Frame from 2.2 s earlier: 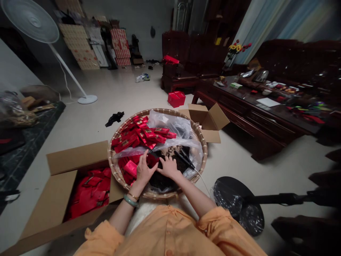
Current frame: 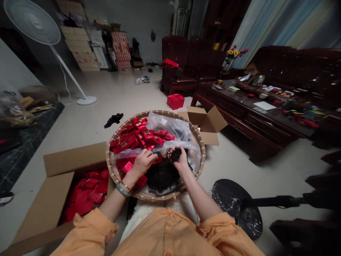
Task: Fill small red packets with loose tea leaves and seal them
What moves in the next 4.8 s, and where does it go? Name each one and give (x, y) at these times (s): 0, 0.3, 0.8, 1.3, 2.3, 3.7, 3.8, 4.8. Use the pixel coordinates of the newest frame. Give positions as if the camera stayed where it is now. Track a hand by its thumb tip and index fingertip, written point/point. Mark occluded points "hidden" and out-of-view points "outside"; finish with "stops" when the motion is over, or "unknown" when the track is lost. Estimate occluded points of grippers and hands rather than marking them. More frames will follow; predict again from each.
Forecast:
red foil tea packet: (155, 159) (156, 160) (157, 159) (158, 159) (160, 160) (159, 163) stops
handful of dark tea leaves: (176, 154) (176, 154) (169, 145) (163, 148) (159, 153) hidden hidden hidden
left hand: (155, 158)/(157, 157) (156, 159)/(157, 159) (162, 160)/(163, 160) (161, 160)/(163, 159) (158, 161)/(160, 159) (156, 157)/(157, 156) (157, 155)/(157, 154) (157, 163)/(156, 167)
right hand: (179, 147)/(177, 148) (178, 147)/(176, 148) (175, 136)/(171, 138) (169, 140)/(162, 141) (165, 154)/(160, 150) (162, 156)/(161, 152) (163, 153)/(163, 152) (165, 147)/(171, 155)

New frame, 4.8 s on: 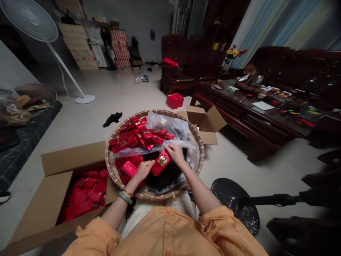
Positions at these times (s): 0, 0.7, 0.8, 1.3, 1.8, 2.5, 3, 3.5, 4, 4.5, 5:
red foil tea packet: (160, 163) (156, 164) (155, 164) (157, 170) stops
black handheld heat sealer: hidden (179, 156) (179, 155) (164, 154) (164, 154) (164, 154) stops
left hand: (156, 162)/(156, 166) (161, 161)/(160, 158) (160, 161)/(160, 157) (163, 163)/(163, 162) (160, 158)/(163, 161) (164, 163)/(163, 162) (160, 152)/(162, 152) stops
right hand: (164, 146)/(171, 154) (179, 161)/(183, 157) (179, 160)/(180, 156) (167, 158)/(166, 154) (168, 158)/(166, 154) (168, 159)/(167, 155) (166, 160)/(164, 155) stops

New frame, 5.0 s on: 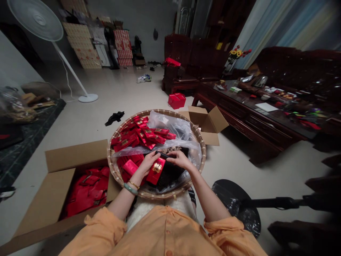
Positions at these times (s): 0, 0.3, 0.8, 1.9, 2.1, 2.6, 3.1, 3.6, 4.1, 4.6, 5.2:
red foil tea packet: (156, 171) (155, 167) (160, 168) (152, 134) stops
red foil tea packet: (132, 169) (132, 169) (132, 169) (135, 166) (150, 157) (160, 164) (159, 163) (159, 160) (159, 164) (159, 164) (161, 166)
black handheld heat sealer: (166, 156) (171, 154) (175, 157) (186, 167) stops
left hand: (162, 155)/(162, 151) (161, 158)/(159, 151) (160, 153)/(161, 156) (134, 158)/(132, 157) (142, 155)/(139, 154) (160, 167)/(161, 162) (158, 165)/(159, 160) (156, 160)/(156, 158) (151, 157)/(155, 159) (153, 156)/(153, 155) (159, 171)/(163, 160)
right hand: (167, 160)/(165, 157) (173, 159)/(171, 155) (169, 155)/(169, 154) (158, 160)/(158, 159) (159, 160)/(158, 157) (167, 159)/(165, 149) (165, 157)/(164, 157) (167, 157)/(167, 159) (165, 165)/(159, 164) (167, 160)/(160, 165) (163, 160)/(156, 167)

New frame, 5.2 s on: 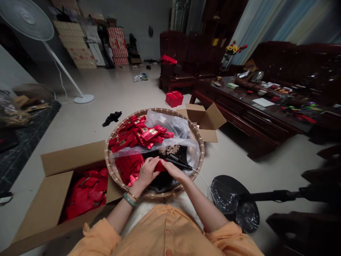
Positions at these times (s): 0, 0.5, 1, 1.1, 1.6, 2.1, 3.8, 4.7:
red foil tea packet: (159, 166) (150, 160) (148, 159) (148, 159) (149, 159) (149, 159) (161, 155) (153, 156)
black handheld heat sealer: (181, 164) (176, 159) (185, 157) stops
handful of dark tea leaves: hidden hidden hidden hidden hidden (167, 155) (166, 148) hidden
left hand: (158, 170)/(161, 159) (154, 162)/(150, 153) (153, 161)/(148, 152) (152, 161)/(148, 152) (153, 161)/(148, 152) (153, 161)/(148, 152) (165, 159)/(160, 150) (158, 159)/(151, 147)
right hand: (161, 160)/(155, 166) (180, 164)/(181, 153) (162, 161)/(170, 154) (157, 161)/(164, 153) (155, 165)/(158, 156) (163, 155)/(165, 151) (176, 138)/(165, 140) unknown

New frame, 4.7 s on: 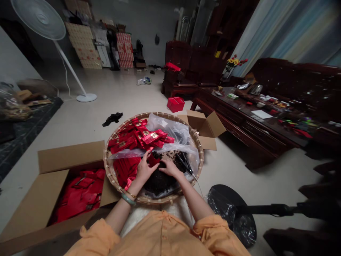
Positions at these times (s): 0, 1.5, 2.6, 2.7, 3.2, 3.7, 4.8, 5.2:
red foil tea packet: (153, 159) (157, 162) (157, 161) (158, 162) (159, 162) (158, 164) (158, 166) (158, 167)
left hand: (158, 163)/(151, 151) (160, 166)/(157, 154) (160, 166)/(154, 149) (161, 167)/(156, 149) (157, 160)/(156, 154) (155, 160)/(157, 160) (164, 174)/(162, 168) (162, 172)/(161, 167)

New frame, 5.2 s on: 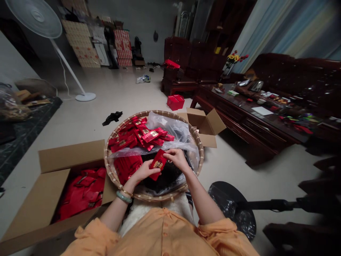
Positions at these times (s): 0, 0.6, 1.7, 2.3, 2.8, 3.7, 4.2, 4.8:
red foil tea packet: (158, 165) (156, 170) (160, 172) (156, 169) (158, 171) (155, 174) stops
black handheld heat sealer: (188, 163) (188, 163) (188, 163) (181, 157) (170, 157) (163, 159) stops
left hand: (162, 170)/(161, 165) (157, 158)/(162, 161) (163, 184)/(163, 171) (162, 169)/(161, 163) (165, 172)/(164, 167) (157, 156)/(160, 157) stops
right hand: (163, 155)/(163, 156) (161, 157)/(162, 158) (159, 154)/(167, 161) (180, 160)/(184, 154) (172, 165)/(168, 155) (165, 163)/(161, 157) stops

